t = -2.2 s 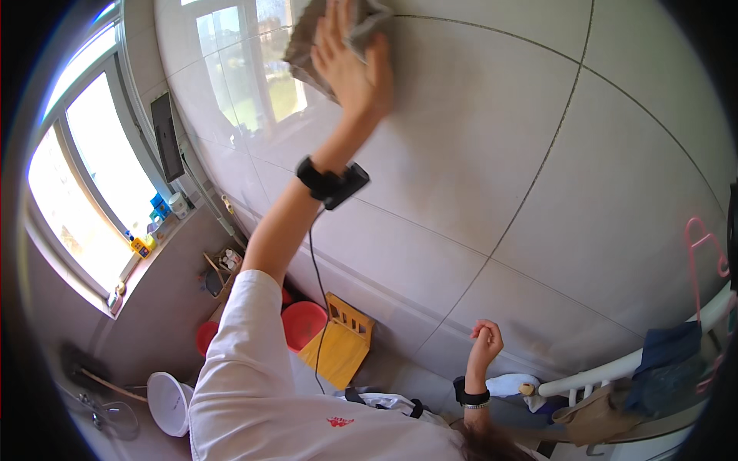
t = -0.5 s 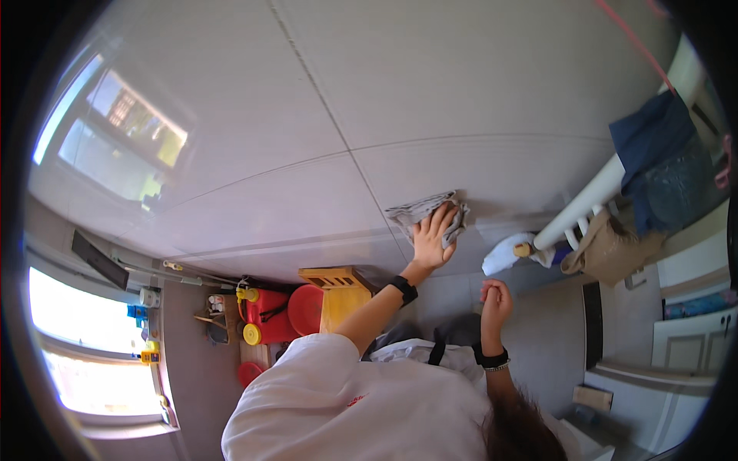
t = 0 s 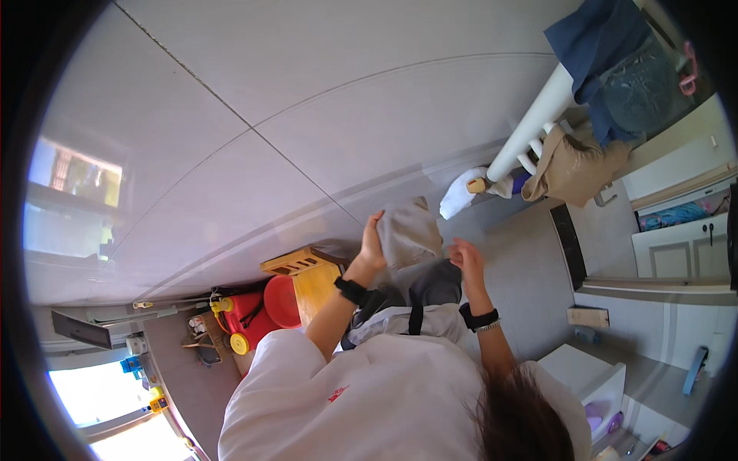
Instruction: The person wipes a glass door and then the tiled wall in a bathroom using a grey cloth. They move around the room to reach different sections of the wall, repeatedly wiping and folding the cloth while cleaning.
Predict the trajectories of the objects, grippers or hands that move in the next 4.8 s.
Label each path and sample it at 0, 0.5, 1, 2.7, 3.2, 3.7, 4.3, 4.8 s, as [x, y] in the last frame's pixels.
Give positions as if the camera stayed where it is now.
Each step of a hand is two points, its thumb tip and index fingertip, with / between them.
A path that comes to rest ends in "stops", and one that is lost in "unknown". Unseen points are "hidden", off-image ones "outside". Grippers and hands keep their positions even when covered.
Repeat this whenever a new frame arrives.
grey cleaning cloth: [408, 234] [397, 262] [392, 256] [418, 240] [421, 236] [470, 153] [392, 193] [400, 193]
left hand: [382, 211]/[407, 212] [384, 242]/[396, 242] [381, 260]/[369, 241] [382, 235]/[376, 227] [358, 237]/[358, 236] [358, 258]/[353, 256] [373, 228]/[368, 219] [368, 230]/[364, 224]
right hand: [462, 246]/[454, 241] [408, 263]/[402, 252] [407, 254]/[406, 238] [426, 229]/[420, 219] [430, 222]/[425, 212] [482, 147]/[481, 136] [402, 179]/[397, 166] [414, 178]/[409, 167]

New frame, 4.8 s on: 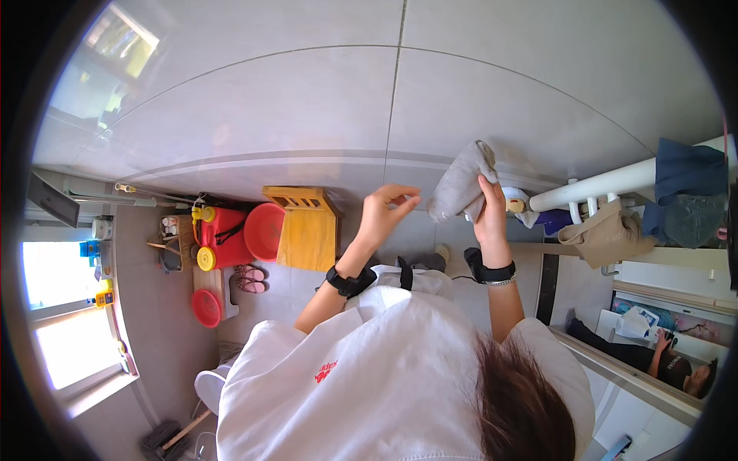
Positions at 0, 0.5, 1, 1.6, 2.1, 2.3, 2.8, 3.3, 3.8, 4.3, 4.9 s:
grey cleaning cloth: [461, 182] [489, 186] [593, 156] [476, 187] [465, 219] [468, 224] [526, 200] [609, 128] [451, 115] [612, 131] [517, 94]
left hand: [415, 202]/[414, 194] [384, 204]/[381, 202] [370, 224]/[365, 214] [386, 224]/[383, 205] [439, 236]/[438, 219] [429, 231]/[428, 227] [382, 214]/[374, 217] [364, 231]/[352, 222] [368, 229]/[356, 219] [363, 225]/[354, 215] [355, 233]/[345, 222]
right hand: [483, 176]/[479, 162] [506, 186]/[506, 173] [582, 161]/[598, 154] [479, 186]/[488, 175] [480, 218]/[483, 202] [483, 224]/[488, 208] [533, 200]/[543, 190] [589, 128]/[619, 127] [442, 126]/[438, 112] [594, 144]/[617, 133] [513, 116]/[525, 96]

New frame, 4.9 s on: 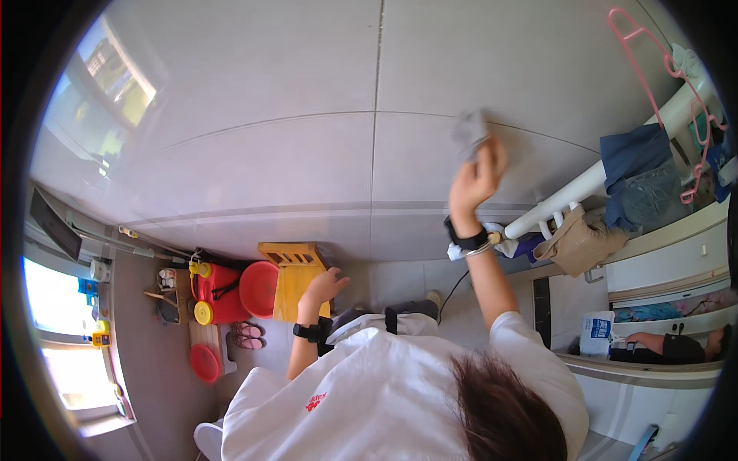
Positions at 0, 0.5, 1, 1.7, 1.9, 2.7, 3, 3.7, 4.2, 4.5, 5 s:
grey cleaning cloth: [472, 135] [421, 170] [458, 139] [440, 157] [441, 153] [412, 171] [406, 216] [456, 125] [419, 215] [411, 232] [405, 251]
left hand: [348, 279]/[338, 271] [344, 287]/[334, 278] [334, 291]/[324, 283] [340, 289]/[331, 279] [340, 290]/[330, 281] [335, 299]/[325, 291] [332, 304]/[322, 298] [336, 299]/[327, 291] [334, 305]/[324, 299] [337, 305]/[327, 296] [391, 273]/[375, 242]
right hand: [472, 154]/[478, 136] [404, 180]/[390, 173] [469, 162]/[462, 143] [429, 161]/[413, 150] [442, 170]/[432, 154] [397, 184]/[378, 180] [399, 231]/[384, 225] [450, 145]/[445, 131] [413, 223]/[397, 220] [418, 237]/[402, 233] [411, 240]/[405, 227]

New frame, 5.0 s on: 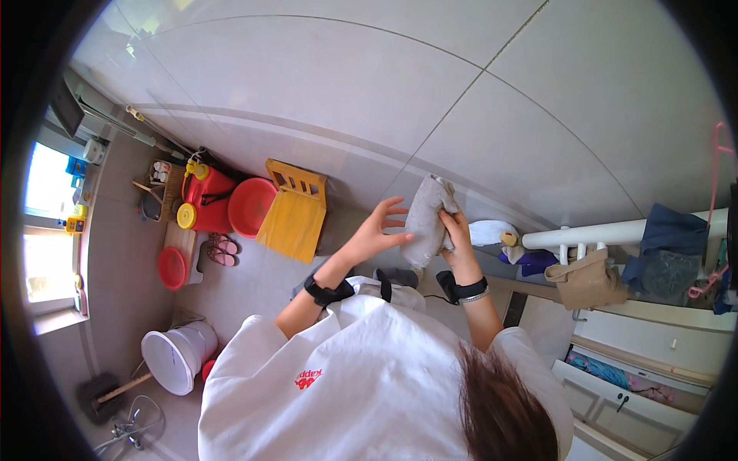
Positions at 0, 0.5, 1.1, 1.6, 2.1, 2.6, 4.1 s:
grey cleaning cloth: [429, 219] [434, 224] [445, 227] [445, 227] [458, 226] [454, 225] [419, 241]
left hand: [411, 238]/[403, 199] [403, 229]/[404, 226] [411, 234]/[414, 220] [398, 231]/[399, 230] [386, 231]/[390, 221] [383, 237]/[386, 208] [394, 227]/[392, 224]
right hand: [440, 211]/[437, 195] [451, 215]/[450, 200] [463, 228]/[457, 215] [467, 222]/[459, 212] [477, 223]/[470, 214] [476, 221]/[469, 213] [424, 232]/[432, 220]

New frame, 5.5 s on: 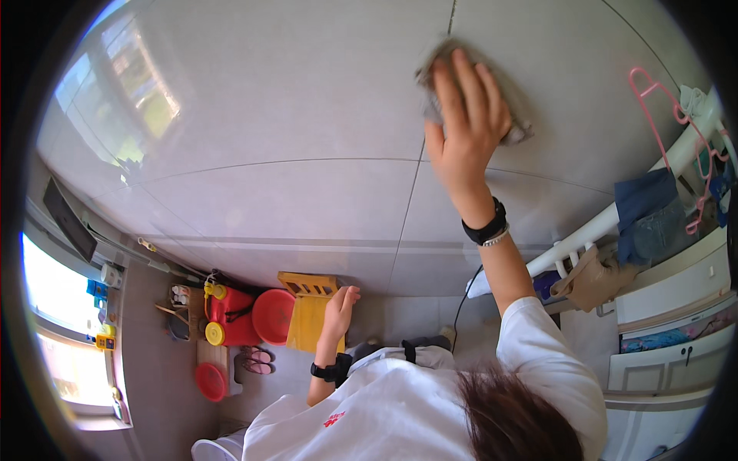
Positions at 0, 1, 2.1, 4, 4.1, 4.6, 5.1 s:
grey cleaning cloth: [467, 92] [494, 36] hidden [488, 129] [471, 144] [419, 228] [453, 209]
left hand: [351, 289]/[356, 291] [321, 309]/[327, 310] [328, 325]/[328, 321] [351, 315]/[351, 309] [354, 315]/[355, 309] [349, 315]/[351, 310] [330, 332]/[333, 327]
right hand: [439, 107]/[438, 66] [475, 39]/outside outside [470, 138]/[463, 119] [444, 156]/[438, 143] [405, 242]/[390, 234] [452, 223]/[456, 200]

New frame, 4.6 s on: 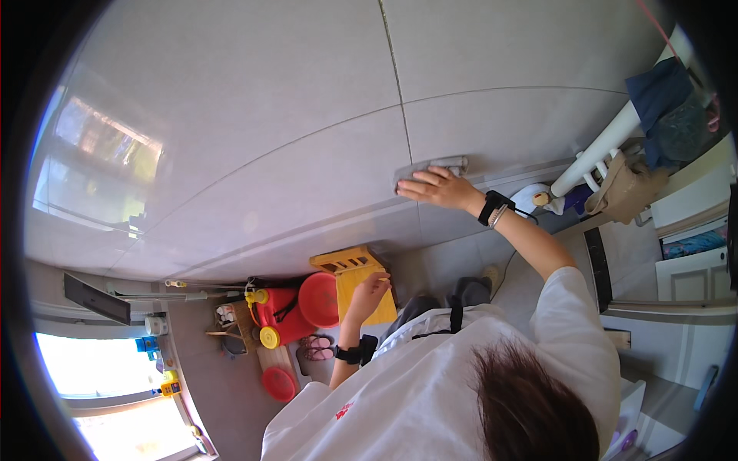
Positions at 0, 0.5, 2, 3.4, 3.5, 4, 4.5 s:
grey cleaning cloth: [431, 174] [459, 145] [476, 236] [534, 29] [529, 56] [536, 127] outside
left hand: [386, 282]/[388, 276] [374, 304]/[375, 298] [372, 282]/[378, 277] [380, 256]/[387, 253] [382, 252]/[388, 249] [385, 255]/[391, 255] [391, 253]/[396, 251]
right hand: [420, 192]/[402, 189] [462, 160]/[458, 134] [487, 236]/[478, 230] [527, 51]/[512, 46] [521, 82]/[509, 80] [534, 145]/[528, 141] [589, 2]/outside

